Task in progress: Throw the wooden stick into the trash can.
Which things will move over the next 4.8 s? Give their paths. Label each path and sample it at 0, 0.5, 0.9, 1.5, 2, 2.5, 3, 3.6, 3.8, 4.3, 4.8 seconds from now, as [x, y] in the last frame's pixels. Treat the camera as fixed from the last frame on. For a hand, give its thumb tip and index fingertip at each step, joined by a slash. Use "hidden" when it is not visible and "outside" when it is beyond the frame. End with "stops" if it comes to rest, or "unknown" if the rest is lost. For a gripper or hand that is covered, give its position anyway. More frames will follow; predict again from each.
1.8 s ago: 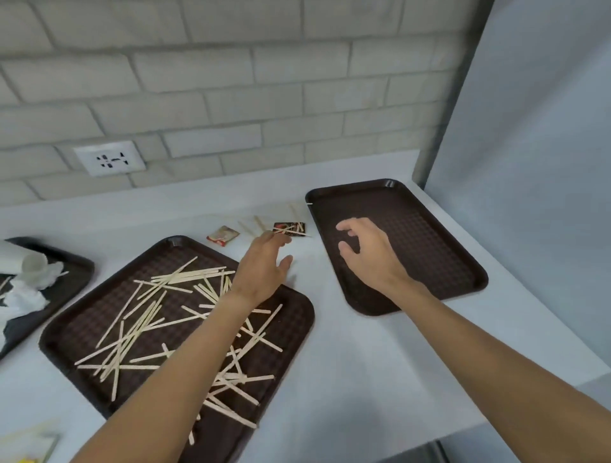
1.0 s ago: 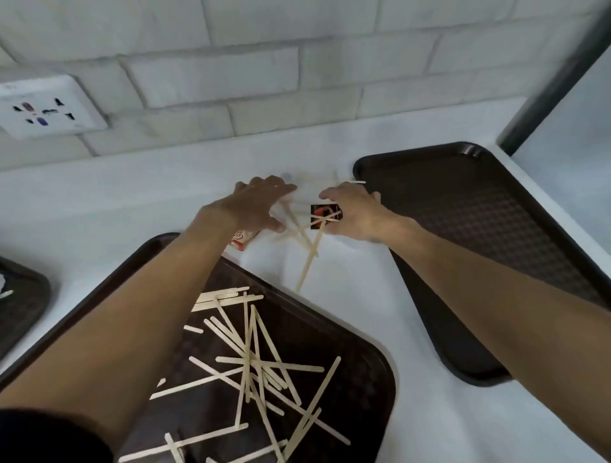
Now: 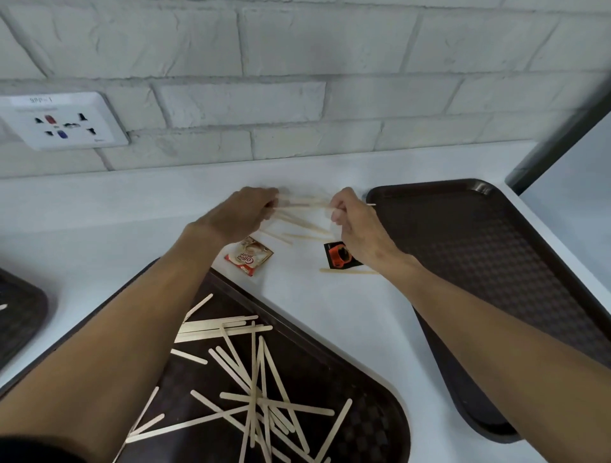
small bunch of wooden stir sticks: [291, 218] [281, 218] [287, 224] [284, 226] [280, 222] [264, 213] [263, 208] [273, 204] [272, 202] [269, 204] [279, 202]
small bunch of wooden stir sticks: [323, 205] [318, 209] [327, 210] [320, 206] [313, 214] [330, 207] [331, 206] [312, 220] [305, 221] [308, 220] [331, 200]
left hand: [252, 209]/[268, 214] [268, 229]/[265, 222] [265, 226]/[266, 231] [267, 226]/[265, 222] [256, 219]/[259, 224] [225, 220]/[239, 221] [234, 216]/[250, 217] [271, 221]/[260, 224] [267, 212]/[261, 217] [261, 222]/[256, 225] [271, 208]/[262, 228]
right hand: [346, 218]/[334, 210] [309, 232]/[317, 235] [324, 220]/[329, 215] [333, 215]/[326, 206] [311, 194]/[302, 201] [355, 209]/[335, 196] [340, 199]/[342, 210] [314, 239]/[310, 218] [318, 220]/[319, 224] [316, 217]/[316, 227] [361, 218]/[352, 209]

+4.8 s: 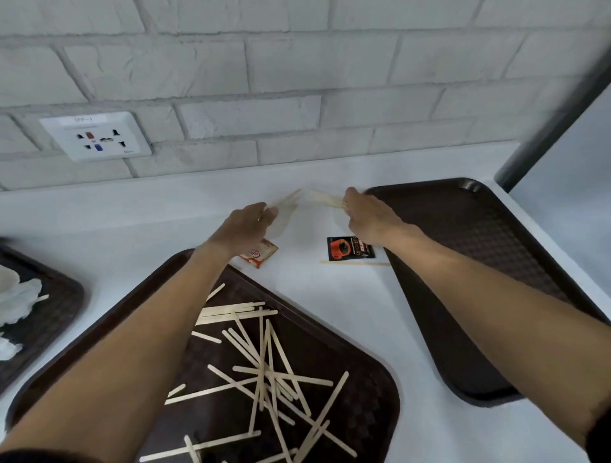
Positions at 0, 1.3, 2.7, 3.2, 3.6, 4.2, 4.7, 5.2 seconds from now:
small bunch of wooden stir sticks: [283, 201] [364, 247] outside outside hidden hidden hidden hidden
small bunch of wooden stir sticks: [329, 200] [422, 251] outside outside hidden hidden hidden hidden
handful of wooden stir sticks: hidden hidden hidden hidden hidden [139, 376] [139, 376] [158, 383]
left hand: [275, 207]/[268, 226] [328, 262]/[334, 262] outside outside outside outside outside/[162, 414] [152, 420]/[127, 396]
right hand: [356, 214]/[348, 207] [442, 273]/[424, 276] outside outside outside outside outside/[298, 415] [242, 404]/[281, 344]

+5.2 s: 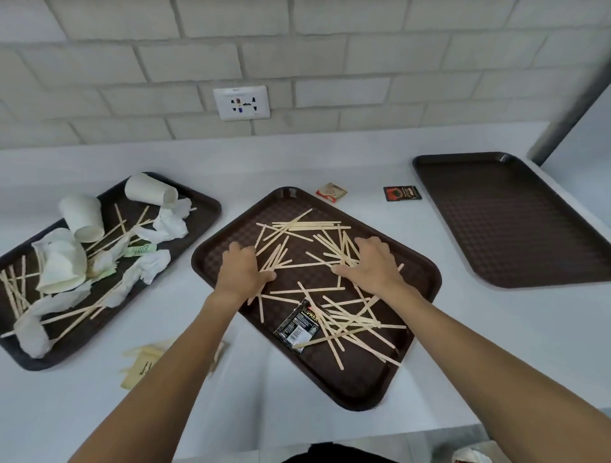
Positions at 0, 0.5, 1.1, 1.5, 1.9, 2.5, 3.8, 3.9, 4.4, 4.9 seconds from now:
handful of wooden stir sticks: [271, 262] [278, 247] [286, 249] [281, 244] [301, 209] [548, 312] outside outside hidden hidden
handful of wooden stir sticks: [339, 252] [339, 246] [332, 251] [331, 250] [348, 206] outside outside outside hidden hidden
left hand: [275, 274]/[257, 262] [274, 257]/[273, 254] [268, 260]/[273, 250] [270, 253]/[272, 254] [293, 210]/[289, 226] [525, 309]/[523, 329] outside outside outside [460, 333]/[456, 298]
right hand: [334, 266]/[356, 240] [345, 251]/[341, 247] [352, 262]/[345, 244] [353, 267]/[346, 247] [355, 222]/[355, 218] outside outside outside outside [535, 350]/[527, 322]

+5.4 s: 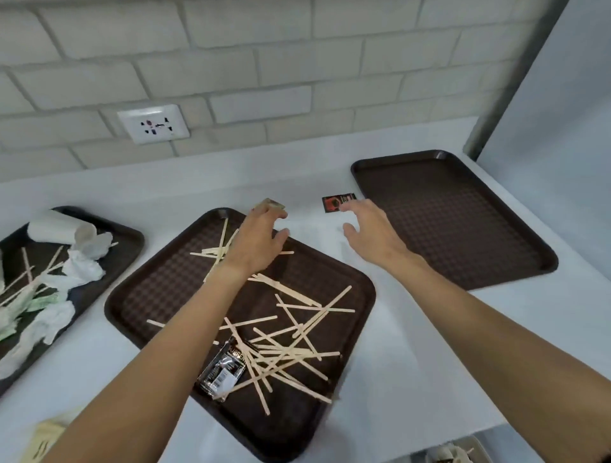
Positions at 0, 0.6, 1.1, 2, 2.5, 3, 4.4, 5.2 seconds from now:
beige and red sachet: [272, 205] [276, 206] [309, 210] outside outside hidden hidden hidden
black and red coffee sachet: [339, 202] [330, 205] [350, 221] outside outside hidden hidden hidden
bundle of wooden stir sticks: [221, 252] [221, 252] [221, 252] [221, 252] [221, 252] [221, 252] [221, 252] [239, 251]
bundle of wooden stir sticks: [286, 348] [286, 348] [286, 348] hidden hidden hidden [289, 322] [268, 295]
left hand: [287, 228]/[286, 214] [267, 211]/[272, 199] [301, 212]/[307, 199] outside outside outside [261, 330]/[259, 323] [239, 299]/[228, 242]
right hand: [346, 224]/[342, 206] [339, 209]/[329, 200] [351, 217]/[351, 200] outside outside outside [301, 325]/[287, 292] [268, 318]/[278, 256]

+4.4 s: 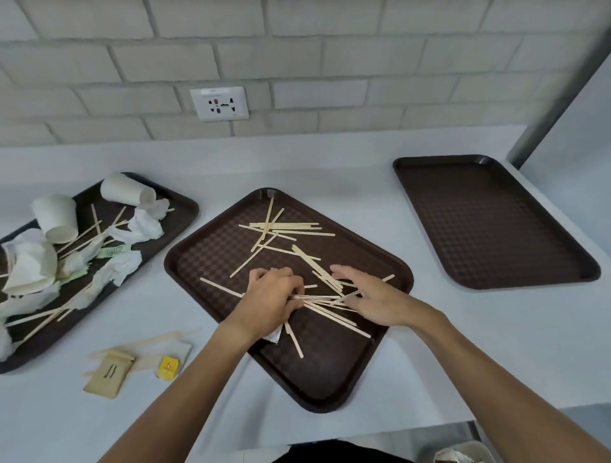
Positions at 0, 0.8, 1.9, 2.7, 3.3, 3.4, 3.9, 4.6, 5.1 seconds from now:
bundle of wooden stir sticks: [282, 229] [284, 227] [286, 255] [275, 233] [276, 234] [279, 235] [284, 244] [276, 213] [305, 223]
bundle of wooden stir sticks: [329, 296] [312, 270] [317, 267] [316, 242] [323, 265] [324, 265] [318, 258] [323, 226] [360, 233]
left hand: [304, 298]/[303, 293] [283, 270]/[276, 218] [275, 262]/[274, 256] [255, 258]/[260, 255] [271, 250]/[266, 234] [273, 248]/[271, 235] [267, 247]/[268, 242] [260, 234]/[257, 238] [294, 228]/[285, 246]
right hand: [342, 298]/[330, 268] [312, 288]/[324, 234] [320, 272]/[319, 260] [334, 257]/[334, 258] [319, 281]/[338, 244] [320, 284]/[342, 248] [331, 262]/[331, 260] [336, 242]/[335, 251] [367, 242]/[363, 254]

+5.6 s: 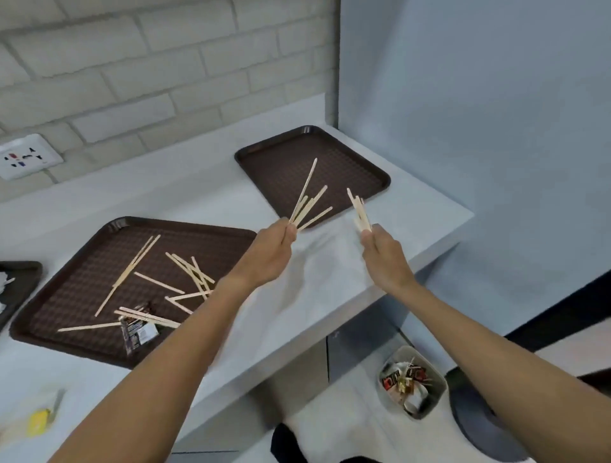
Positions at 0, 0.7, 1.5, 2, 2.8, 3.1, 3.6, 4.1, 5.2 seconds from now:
bundle of wooden stir sticks: [305, 209] [423, 366] [410, 383] [410, 383] hidden hidden hidden hidden hidden
bundle of wooden stir sticks: [360, 213] [459, 378] [417, 389] [417, 389] hidden hidden hidden hidden hidden
few wooden stir sticks: [134, 265] [134, 265] [134, 265] [134, 265] [134, 265] [134, 265] [139, 258] [139, 261] [152, 253]
few wooden stir sticks: [191, 277] [191, 277] [191, 277] [191, 277] [191, 277] [194, 281] [181, 275] [162, 283] [186, 254]
left hand: [292, 222]/[290, 242] [412, 370]/[414, 381] [416, 381]/[410, 373] [427, 328]/[428, 302] [157, 311]/[163, 294] [121, 320]/[126, 308] [122, 304]/[123, 302] [115, 292]/[117, 282] [125, 267]/[128, 266]
right hand: [366, 228]/[363, 246] [469, 394]/[463, 390] [441, 392]/[444, 379] [452, 324]/[448, 300] [216, 283]/[215, 267] [193, 324]/[195, 283] [187, 286]/[185, 280] [160, 310]/[165, 309] [187, 262]/[193, 257]

